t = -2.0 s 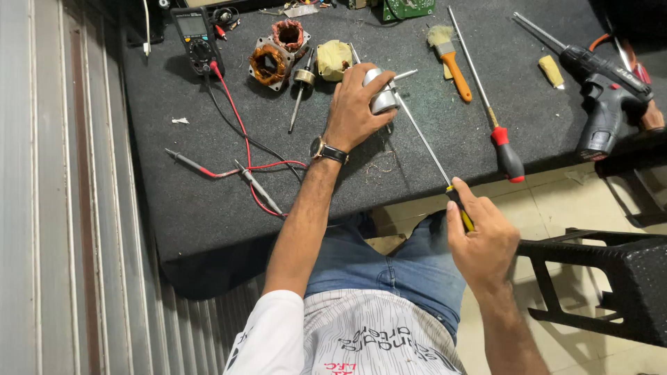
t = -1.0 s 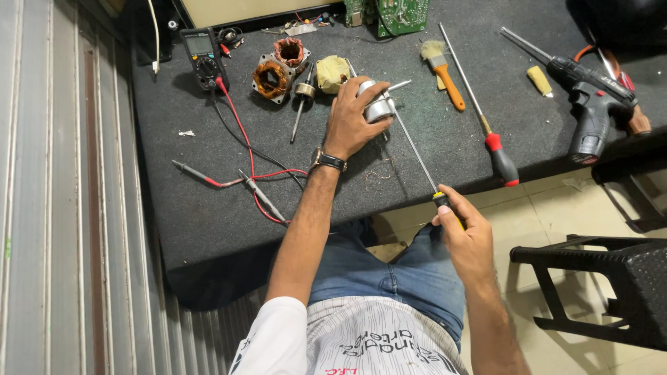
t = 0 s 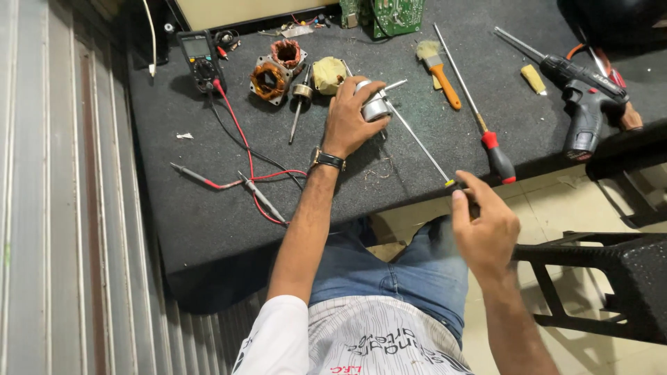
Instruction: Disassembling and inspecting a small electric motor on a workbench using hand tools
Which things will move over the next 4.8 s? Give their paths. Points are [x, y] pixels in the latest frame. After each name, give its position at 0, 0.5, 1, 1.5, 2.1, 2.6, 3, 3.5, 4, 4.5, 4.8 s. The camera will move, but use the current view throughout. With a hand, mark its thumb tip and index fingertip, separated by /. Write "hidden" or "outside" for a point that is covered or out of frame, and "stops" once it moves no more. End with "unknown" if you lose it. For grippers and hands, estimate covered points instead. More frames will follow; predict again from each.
right hand: [459, 193]/[458, 173] [448, 210]/[451, 190] [455, 201]/[461, 187] [471, 204]/[470, 193] [456, 214]/[455, 209] [451, 215]/[450, 210] [459, 211]/[462, 195] [444, 203]/[451, 187] [453, 205]/[468, 186] [455, 205]/[466, 193] [445, 209]/[456, 198]

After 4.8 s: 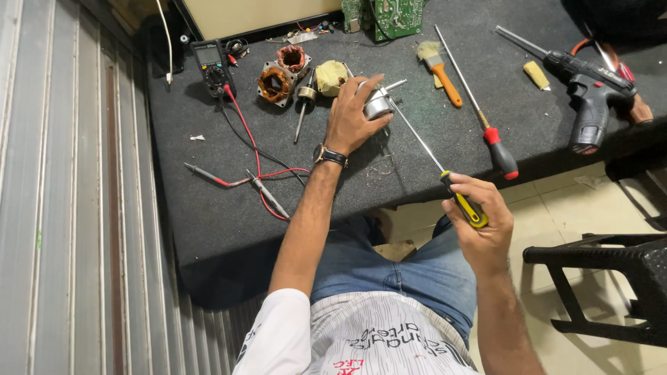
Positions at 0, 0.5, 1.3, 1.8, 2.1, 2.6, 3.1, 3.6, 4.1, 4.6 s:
yellow and black screwdriver: [441, 169] [439, 169] [436, 170] [435, 170] [435, 169] [435, 169] [444, 170] [455, 127] [448, 111] [448, 114]
right hand: [444, 199]/[455, 187] [439, 201]/[445, 193] [436, 202]/[440, 200] [434, 203]/[438, 200] [434, 203]/[438, 201] [433, 203]/[437, 201] [449, 203]/[453, 200] [452, 155]/[453, 152] [436, 127]/[439, 127] [430, 62]/[429, 62]

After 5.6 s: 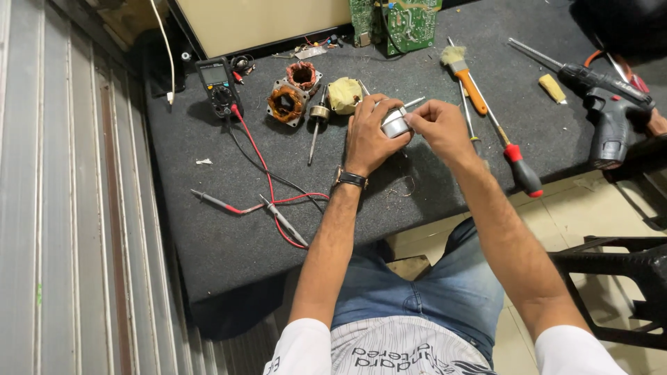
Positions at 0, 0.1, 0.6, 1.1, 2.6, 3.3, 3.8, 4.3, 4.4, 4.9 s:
small silver electric motor: [393, 121] [393, 121] [391, 122] [390, 121] [403, 114] [390, 127] [407, 128] [392, 114] [387, 113] [389, 125]
left hand: [411, 135]/[402, 106] [411, 135]/[401, 106] [414, 134]/[401, 105] [414, 136]/[400, 106] [423, 125]/[408, 96] [392, 153]/[375, 103] [414, 134]/[395, 101] [373, 109]/[378, 105] [367, 110]/[376, 105] [374, 124]/[371, 112]
right hand: [407, 117]/[411, 119] [410, 118]/[414, 121] [406, 118]/[412, 121] [411, 120]/[414, 125] [443, 127]/[439, 121] [448, 127]/[442, 120] stops

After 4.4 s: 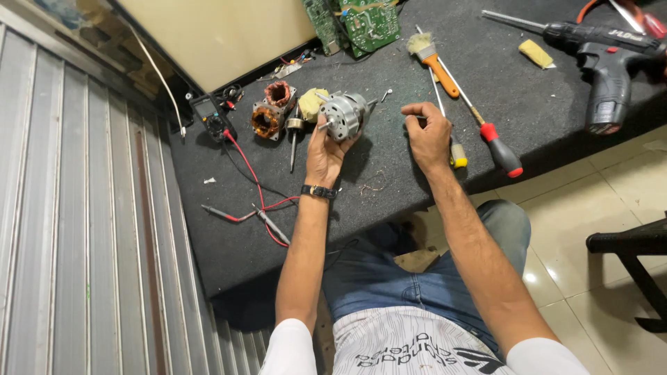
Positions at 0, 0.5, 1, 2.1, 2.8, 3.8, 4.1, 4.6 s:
small silver electric motor: [343, 115] [350, 125] [367, 140] [354, 128] [357, 126] [352, 129] stops
yellow and black screwdriver: [445, 119] [445, 119] [445, 119] [445, 119] [451, 122] [435, 189] stops
left hand: [321, 116]/[332, 109] [333, 127]/[333, 115] [347, 135]/[371, 106] [368, 144]/[350, 110] [374, 135]/[357, 100] [368, 138]/[353, 104] stops
right hand: [410, 116]/[403, 111] [407, 118]/[401, 114] [407, 118]/[401, 111] [415, 117]/[414, 109] [456, 149]/[463, 122] [446, 207]/[435, 190] [444, 211]/[434, 192] [437, 211]/[430, 189]

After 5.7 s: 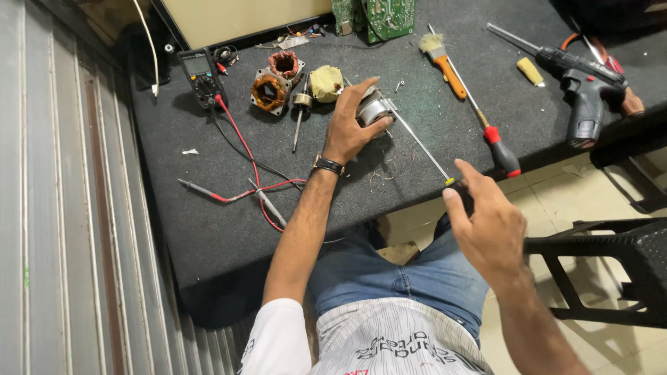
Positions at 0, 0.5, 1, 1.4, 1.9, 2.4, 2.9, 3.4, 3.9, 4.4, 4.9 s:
small silver electric motor: [372, 109] [379, 112] [386, 117] [388, 115] [388, 116] [389, 115] [387, 111] [381, 110] stops
yellow and black screwdriver: [445, 175] [453, 172] [475, 171] [485, 170] [488, 163] [487, 165] [474, 160] [467, 164] [464, 165] [464, 166] [467, 162]
left hand: [392, 122]/[376, 81] [392, 122]/[386, 90] [400, 128]/[395, 92] [403, 126]/[397, 91] [403, 124]/[394, 91] [403, 125]/[395, 91] [401, 120]/[391, 89] [398, 124]/[386, 89] [397, 122]/[385, 88] [397, 122]/[385, 88] [397, 121]/[381, 85]
right hand: [449, 191]/[457, 160] [467, 195]/[477, 180] [494, 196]/[502, 181] [491, 194]/[510, 175] [503, 192]/[524, 172] [500, 194]/[532, 169] [496, 187]/[522, 168] [485, 193]/[505, 175] [478, 197]/[494, 179] [489, 197]/[499, 176] [489, 194]/[518, 172]

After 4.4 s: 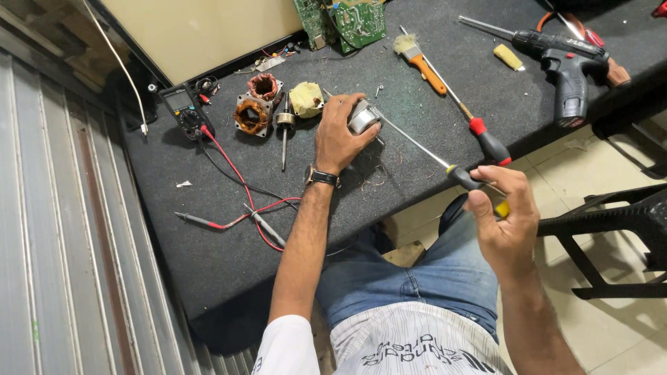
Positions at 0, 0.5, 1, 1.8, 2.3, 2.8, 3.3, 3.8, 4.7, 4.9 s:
small silver electric motor: [363, 118] [361, 118] [360, 116] [362, 117] [360, 117] [361, 118] [372, 107] stops
yellow and black screwdriver: [446, 166] [449, 161] [448, 161] [444, 163] [445, 162] [471, 155] [452, 138] [447, 138] [465, 137] [456, 143]
left hand: [379, 128]/[363, 96] [379, 127]/[359, 93] [379, 127]/[355, 91] [380, 129]/[362, 96] [380, 129]/[357, 98] [377, 126]/[360, 104] [391, 109]/[369, 92] [389, 94]/[369, 88] [392, 107]/[370, 89] [392, 107]/[369, 89]
right hand: [476, 193]/[482, 171] [475, 191]/[500, 165] [475, 190]/[488, 168] [471, 188]/[480, 168] [472, 187]/[481, 170] [504, 182]/[510, 177] [479, 155]/[486, 150] [465, 158]/[473, 152] [492, 160]/[490, 158] [485, 165]/[483, 162]

